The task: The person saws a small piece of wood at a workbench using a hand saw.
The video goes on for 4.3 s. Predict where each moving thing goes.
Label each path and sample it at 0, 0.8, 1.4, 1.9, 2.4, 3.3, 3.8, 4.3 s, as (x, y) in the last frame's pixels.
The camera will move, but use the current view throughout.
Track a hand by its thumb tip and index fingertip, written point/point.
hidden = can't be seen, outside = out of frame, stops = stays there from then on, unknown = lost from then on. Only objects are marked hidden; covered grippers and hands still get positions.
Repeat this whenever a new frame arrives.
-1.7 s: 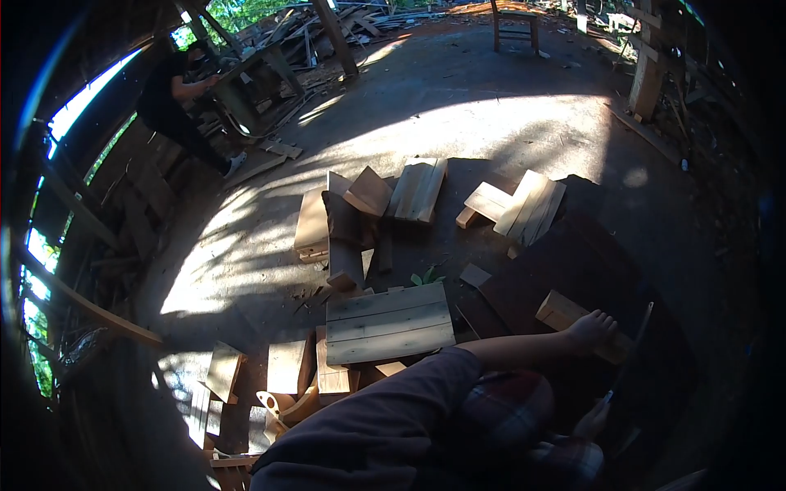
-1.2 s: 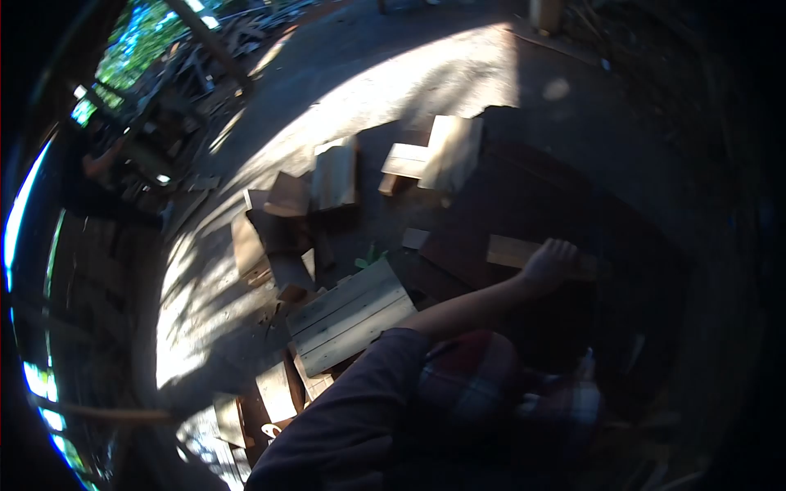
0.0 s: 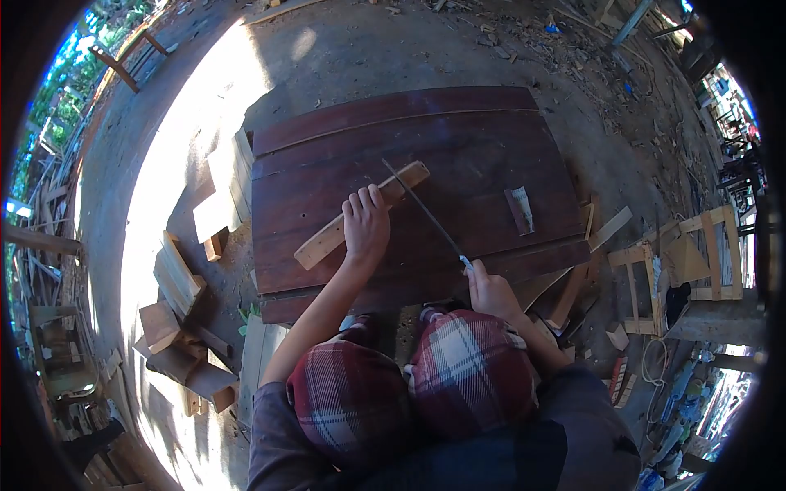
light wooden block with marked lines: (362, 216) (355, 207) (355, 205) (355, 200) (355, 200) (352, 196) (320, 191) (316, 222)
white-handled hand saw: (434, 221) (430, 203) (409, 185) (420, 195) (419, 199) (476, 201) (452, 199) (430, 221)
left hand: (385, 207)/(371, 188) (378, 195)/(367, 186) (378, 194)/(367, 185) (376, 188)/(360, 178) (375, 189)/(360, 178) (368, 178)/(353, 171) (294, 158)/(306, 159) (320, 185)/(313, 184)
right hand: (467, 276)/(472, 272) (476, 249)/(476, 246) (447, 229)/(449, 226) (456, 239)/(458, 234) (456, 249)/(457, 245) (504, 268)/(503, 268) (489, 266)/(485, 265) (476, 272)/(475, 271)

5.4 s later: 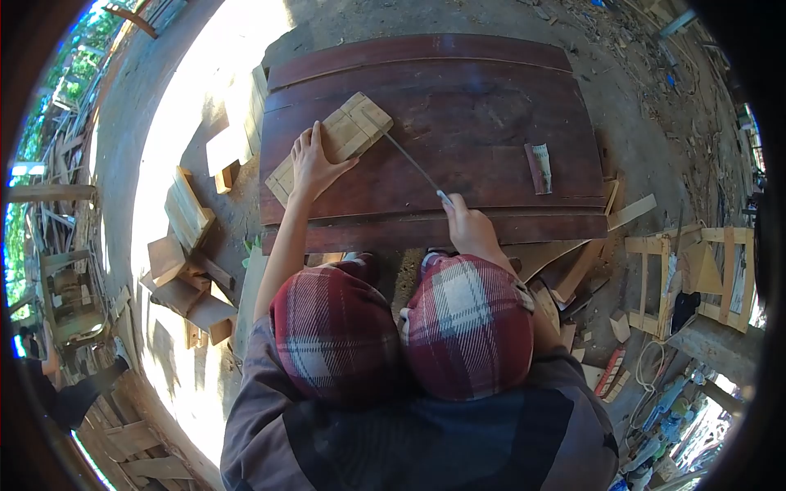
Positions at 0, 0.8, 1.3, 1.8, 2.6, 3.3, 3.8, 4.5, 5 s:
light wooden block with marked lines: (329, 149) (326, 150) (324, 151) (322, 156) (336, 162) (336, 161) (337, 160) (348, 164) (349, 165)
white-handled hand saw: (415, 166) (354, 125) (350, 122) (361, 130) (377, 132) (387, 140) (391, 142) (416, 161) (387, 133)
left hand: (356, 159)/(315, 121) (352, 162)/(314, 123) (349, 162)/(312, 126) (354, 164)/(312, 126) (367, 168)/(343, 132) (367, 166)/(341, 131) (366, 167)/(343, 130) (378, 173)/(357, 134) (379, 174)/(359, 134)
right hand: (447, 208)/(452, 206) (392, 162)/(398, 162) (388, 159)/(394, 158) (401, 173)/(405, 172) (408, 166)/(416, 166) (421, 175)/(427, 173) (427, 179)/(433, 179) (448, 213)/(455, 211) (423, 178)/(430, 177)

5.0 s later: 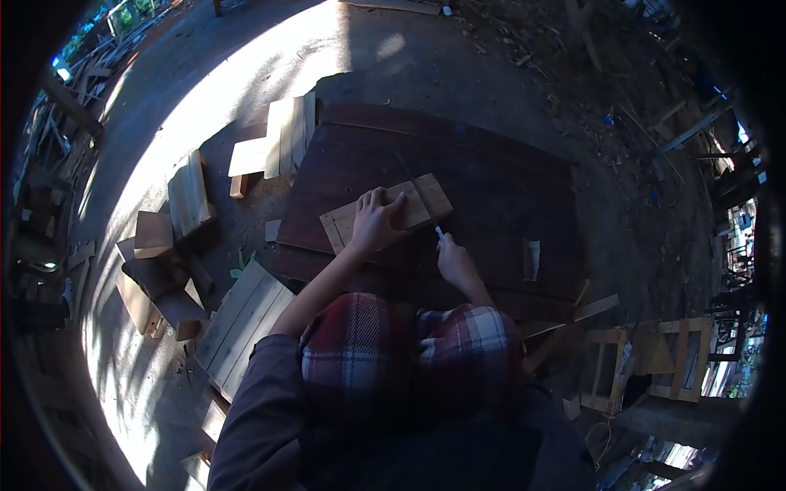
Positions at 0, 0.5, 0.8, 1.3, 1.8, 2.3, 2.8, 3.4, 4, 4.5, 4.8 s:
white-handled hand saw: (422, 200) (424, 200) (442, 236) (427, 209) (439, 231) (428, 211) (432, 215) (443, 231) (445, 236) (418, 193) (445, 236)
right hand: (442, 246)/(446, 247) (444, 247)/(447, 247) (461, 286)/(463, 287) (449, 256)/(451, 258) (457, 279)/(461, 280) (449, 257)/(453, 258) (452, 261)/(456, 262) (464, 274)/(466, 276) (466, 279)/(468, 283) (440, 237)/(444, 240) (465, 282)/(467, 285)

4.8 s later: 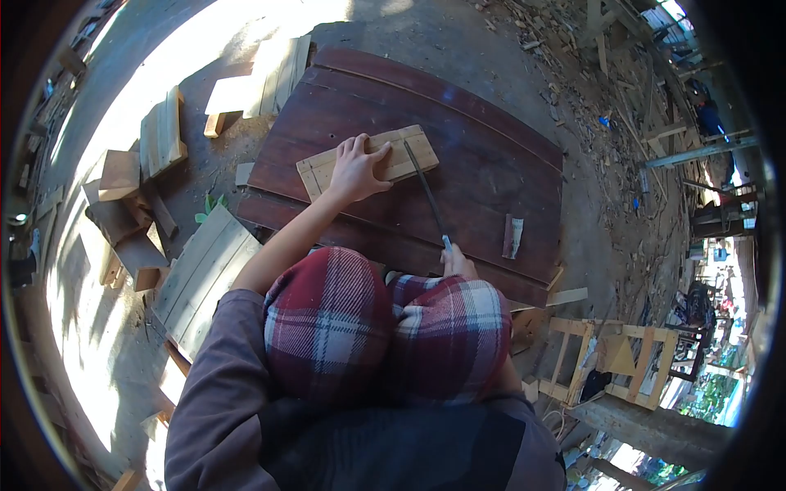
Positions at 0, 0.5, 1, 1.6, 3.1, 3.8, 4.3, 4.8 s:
white-handled hand saw: (430, 198) (417, 167) (406, 145) (413, 159) (413, 162) (416, 171) (422, 187) (425, 179)
right hand: (445, 249)/(446, 253) (431, 219)/(433, 219) (421, 194)/(424, 196) (429, 211)/(430, 214) (427, 214)/(430, 217) (430, 220)/(433, 225) (431, 227)/(434, 232) (430, 220)/(431, 222)

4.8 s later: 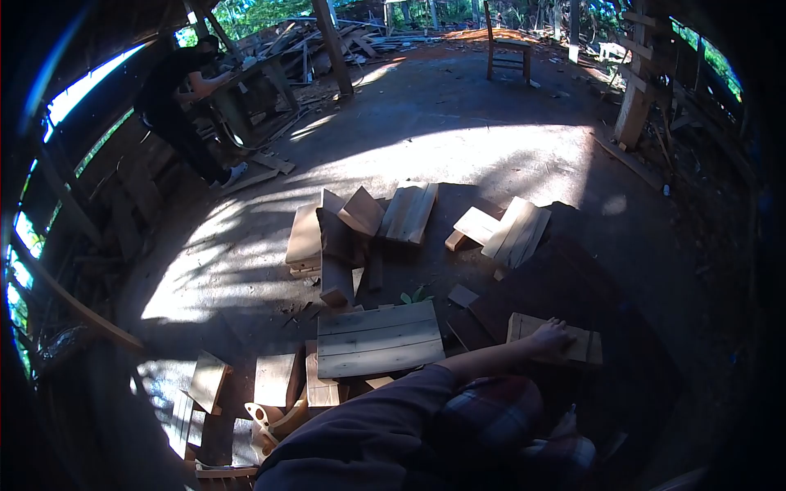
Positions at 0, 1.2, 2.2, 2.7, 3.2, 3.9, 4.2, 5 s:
light wooden block with marked lines: (555, 340) (569, 320) stops
white-handled hand saw: (582, 373) (594, 352) (600, 344) (602, 326) (600, 328) (602, 330) (601, 340) (602, 315)
left hand: (565, 365)/(574, 338) (585, 328)/(575, 315) (572, 333)/(575, 314) stops
right hand: (568, 405)/(567, 408) (580, 397)/(577, 403) (592, 384)/(589, 390) (589, 367)/(586, 374) (586, 370)/(584, 377) (589, 374)/(585, 382) (589, 383)/(585, 391) (592, 355)/(590, 363)

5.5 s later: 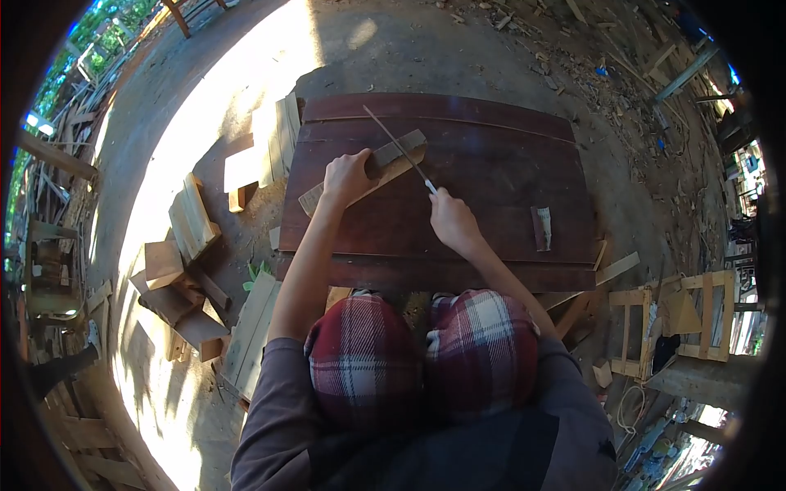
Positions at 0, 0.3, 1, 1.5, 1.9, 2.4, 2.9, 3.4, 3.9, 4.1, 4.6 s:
white-handled hand saw: (404, 152) (405, 153) (406, 157) (395, 141) (402, 148) (416, 166) (398, 143) (401, 147) (410, 159) (397, 140) (431, 165)
right hand: (433, 197)/(439, 203) (434, 198)/(441, 205) (435, 202)/(441, 207) (424, 183)/(431, 186) (429, 193)/(436, 198) (444, 213)/(450, 220) (427, 192)/(433, 197) (428, 193)/(434, 199) (433, 210)/(438, 217) (421, 192)/(424, 198) (455, 223)/(454, 228)

